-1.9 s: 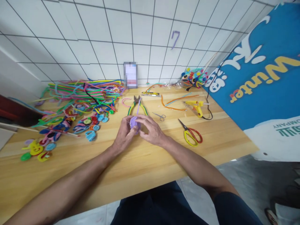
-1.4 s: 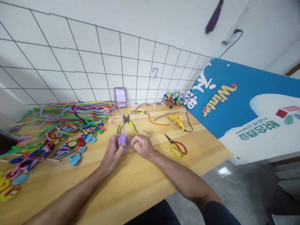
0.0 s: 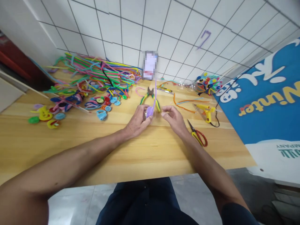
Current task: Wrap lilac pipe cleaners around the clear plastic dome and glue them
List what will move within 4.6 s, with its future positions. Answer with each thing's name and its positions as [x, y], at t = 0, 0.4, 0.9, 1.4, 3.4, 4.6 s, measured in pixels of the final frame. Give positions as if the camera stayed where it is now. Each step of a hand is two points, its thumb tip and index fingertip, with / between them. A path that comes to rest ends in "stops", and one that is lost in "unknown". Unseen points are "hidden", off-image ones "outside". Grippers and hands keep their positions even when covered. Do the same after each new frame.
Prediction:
yellow hot glue gun: [207, 111] [207, 111] [207, 111] [207, 111] [212, 100] [174, 109]
left hand: [150, 117]/[149, 108] [153, 117]/[152, 109] [150, 123]/[152, 108] [149, 124]/[152, 108] [152, 119]/[150, 107] [153, 119]/[151, 107]
right hand: [161, 113]/[162, 111] [152, 112]/[153, 109] [151, 112]/[152, 108] [151, 112]/[153, 109] [204, 105]/[207, 104] [170, 115]/[173, 117]

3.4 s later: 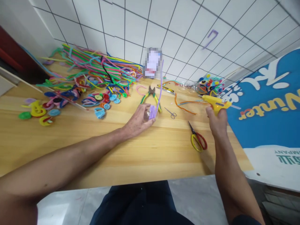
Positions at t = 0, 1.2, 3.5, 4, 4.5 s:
yellow hot glue gun: [216, 103] [177, 111] [172, 113] stops
right hand: [207, 108]/[210, 107] [171, 116]/[175, 119] [172, 118]/[172, 118] stops

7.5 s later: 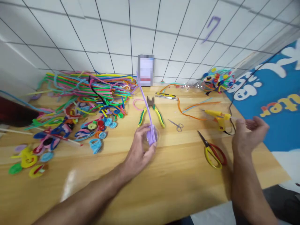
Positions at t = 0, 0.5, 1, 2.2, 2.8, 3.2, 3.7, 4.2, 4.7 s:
right hand: [236, 120]/[251, 115] [246, 120]/[251, 116] [161, 138]/[161, 129] [151, 132]/[158, 129] [152, 130]/[158, 129] stops

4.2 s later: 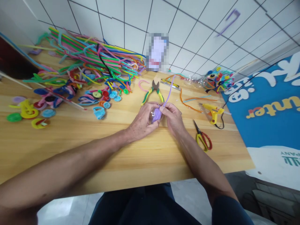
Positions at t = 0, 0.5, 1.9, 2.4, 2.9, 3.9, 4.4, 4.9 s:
right hand: [157, 107]/[162, 109] [158, 108]/[162, 111] [163, 110]/[162, 110] stops

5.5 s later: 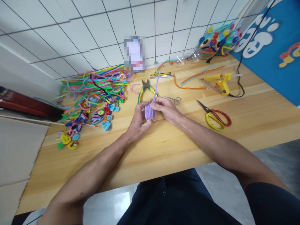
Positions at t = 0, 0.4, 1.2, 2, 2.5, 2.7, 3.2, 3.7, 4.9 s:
yellow hot glue gun: [220, 80] [220, 80] [221, 75] [175, 96] [171, 97] [171, 96] [170, 97] [169, 99] [173, 97]
right hand: [148, 105]/[153, 106] [158, 98]/[162, 102] [215, 80]/[219, 78] [173, 102]/[175, 101] [174, 103]/[174, 103] [173, 103]/[173, 102] [174, 103]/[172, 102] [174, 105]/[172, 104] [174, 102]/[174, 101]

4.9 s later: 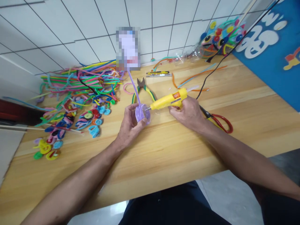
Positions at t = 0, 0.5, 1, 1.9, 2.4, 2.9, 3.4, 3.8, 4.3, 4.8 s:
yellow hot glue gun: [171, 99] [228, 73] [225, 81] [219, 83] stops
right hand: [171, 105]/[171, 104] [221, 80]/[224, 76] [221, 95]/[231, 92] [136, 109]/[146, 105] [137, 108]/[147, 107] [136, 108]/[147, 108] [137, 106]/[148, 108] [137, 107]/[149, 108] [137, 108]/[148, 108] [138, 109]/[146, 107]

